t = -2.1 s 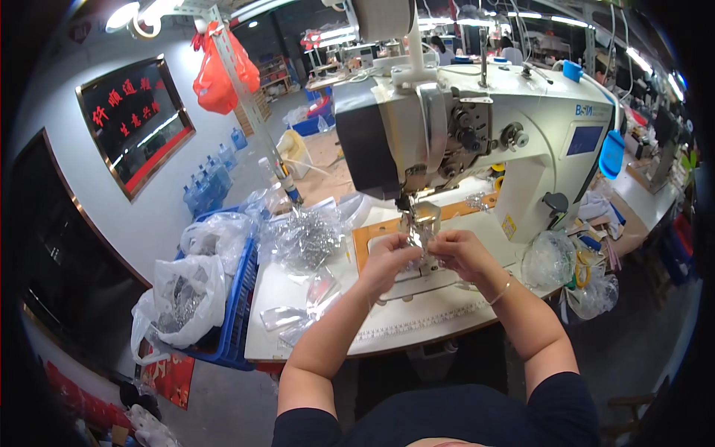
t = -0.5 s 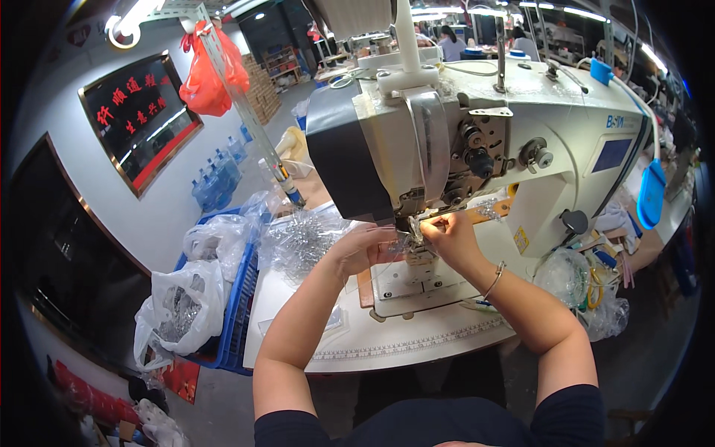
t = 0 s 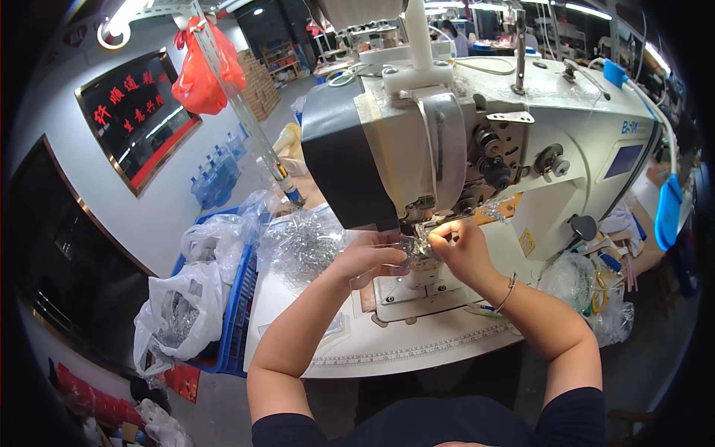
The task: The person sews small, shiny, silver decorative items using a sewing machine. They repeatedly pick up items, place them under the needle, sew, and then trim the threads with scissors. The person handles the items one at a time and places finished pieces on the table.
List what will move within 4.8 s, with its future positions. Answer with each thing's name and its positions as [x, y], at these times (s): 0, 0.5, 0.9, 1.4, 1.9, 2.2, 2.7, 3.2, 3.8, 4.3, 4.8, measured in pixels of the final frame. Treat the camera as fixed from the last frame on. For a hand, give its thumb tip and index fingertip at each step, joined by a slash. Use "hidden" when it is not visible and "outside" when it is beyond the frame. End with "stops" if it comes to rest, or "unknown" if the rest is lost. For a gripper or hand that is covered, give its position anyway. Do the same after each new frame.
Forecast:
silver rhinestone ornament on clear plastic strip: [400, 253] [403, 252] [403, 252] [399, 250] [403, 253] [412, 254] [404, 238] [400, 246] [391, 245] [377, 242] [354, 313]
blue and green thread snips: [483, 311] [483, 311] [483, 311] [483, 311] [483, 311] [483, 311] [483, 311] [490, 311] [436, 240] [442, 247] [473, 306]
left hand: [405, 254]/[408, 240] [406, 249]/[404, 238] [404, 247]/[401, 236] [403, 244]/[405, 230] [402, 246]/[405, 231] [399, 257]/[404, 242] [402, 215]/[405, 210] [390, 231]/[398, 231] [385, 229]/[393, 231] [368, 227]/[371, 226] [344, 322]/[348, 322]
right hand: [435, 235]/[443, 246] [437, 234]/[448, 247] [437, 234]/[452, 245] [431, 230]/[443, 243] [430, 232]/[438, 244] [445, 251]/[447, 249] [445, 211]/[448, 204] [488, 307]/[488, 298] [436, 246]/[444, 242] [446, 251]/[450, 243] [460, 314]/[465, 299]

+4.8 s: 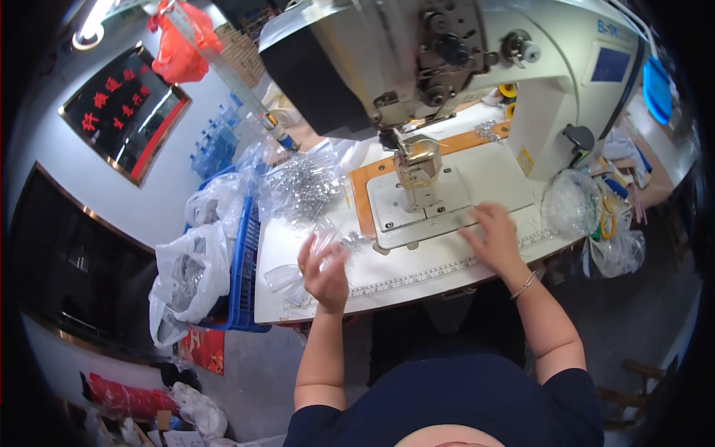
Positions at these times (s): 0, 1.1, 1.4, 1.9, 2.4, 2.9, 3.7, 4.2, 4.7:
silver rhinestone ornament on clear plastic strip: [351, 241] [397, 253] [395, 260] [403, 258] [410, 280] [430, 274] [388, 271] [388, 276] [396, 280]
blue and green thread snips: [474, 225] [488, 223] [488, 223] [487, 217] [440, 255] [436, 260] [384, 273] [389, 271] [405, 272]
left hand: [342, 252]/[345, 251] [382, 266]/[370, 245] [380, 275]/[366, 251] [393, 271]/[401, 265] [389, 284]/[391, 273] [411, 271]/[410, 266] [383, 279]/[392, 259] [373, 282]/[393, 268] [381, 281]/[402, 270]
right hand: [463, 237]/[466, 221] [414, 256]/[410, 239] [414, 259]/[415, 239] [491, 221]/[490, 205] [452, 263]/[448, 250] [449, 265]/[449, 253] [405, 286]/[395, 259] [405, 279]/[403, 264] [417, 283]/[416, 270]

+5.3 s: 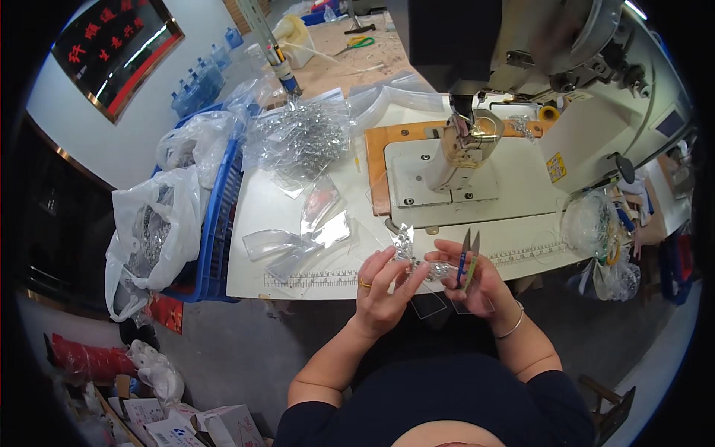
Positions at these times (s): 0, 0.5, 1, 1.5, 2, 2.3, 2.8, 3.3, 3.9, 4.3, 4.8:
silver rhinestone ornament on clear plastic strip: [417, 259] [407, 274] stops
blue and green thread snips: [467, 260] [451, 260] [429, 272] [417, 269] [416, 269] [416, 267] [416, 270] [416, 272] [421, 269] [416, 270] [414, 270]
left hand: [399, 275]/[423, 266] [408, 287]/[410, 264] [396, 262]/[398, 257] stops
right hand: [476, 274]/[440, 248] [446, 270]/[449, 252] [433, 283]/[433, 269] [420, 277]/[421, 268] [423, 273]/[424, 265] [422, 272]/[424, 263] [422, 274]/[426, 266] stops

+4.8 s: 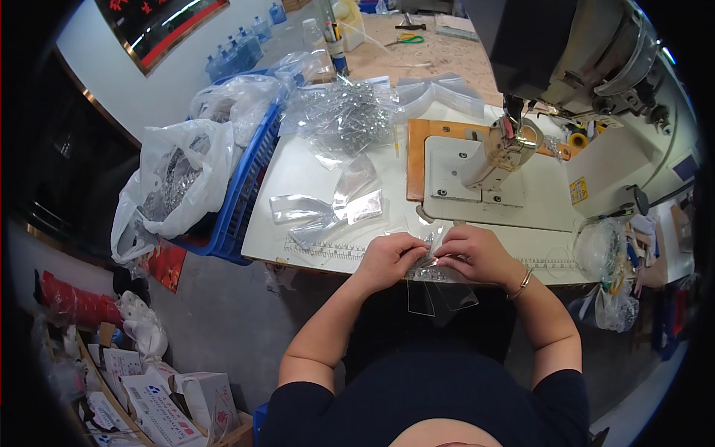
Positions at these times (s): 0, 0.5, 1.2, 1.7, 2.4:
silver rhinestone ornament on clear plastic strip: [428, 264] [425, 265] [479, 272] [452, 239] [438, 231]
blue and green thread snips: [437, 258] [473, 241] [514, 229] stops
left hand: [422, 252]/[423, 246] [421, 290]/[430, 255] [453, 326]/[457, 304] [434, 251]/[428, 217] [427, 248]/[407, 213]
right hand: [442, 265]/[443, 258] [473, 249]/[474, 238] [476, 290]/[471, 283] [476, 253]/[474, 223] [459, 232]/[461, 212]

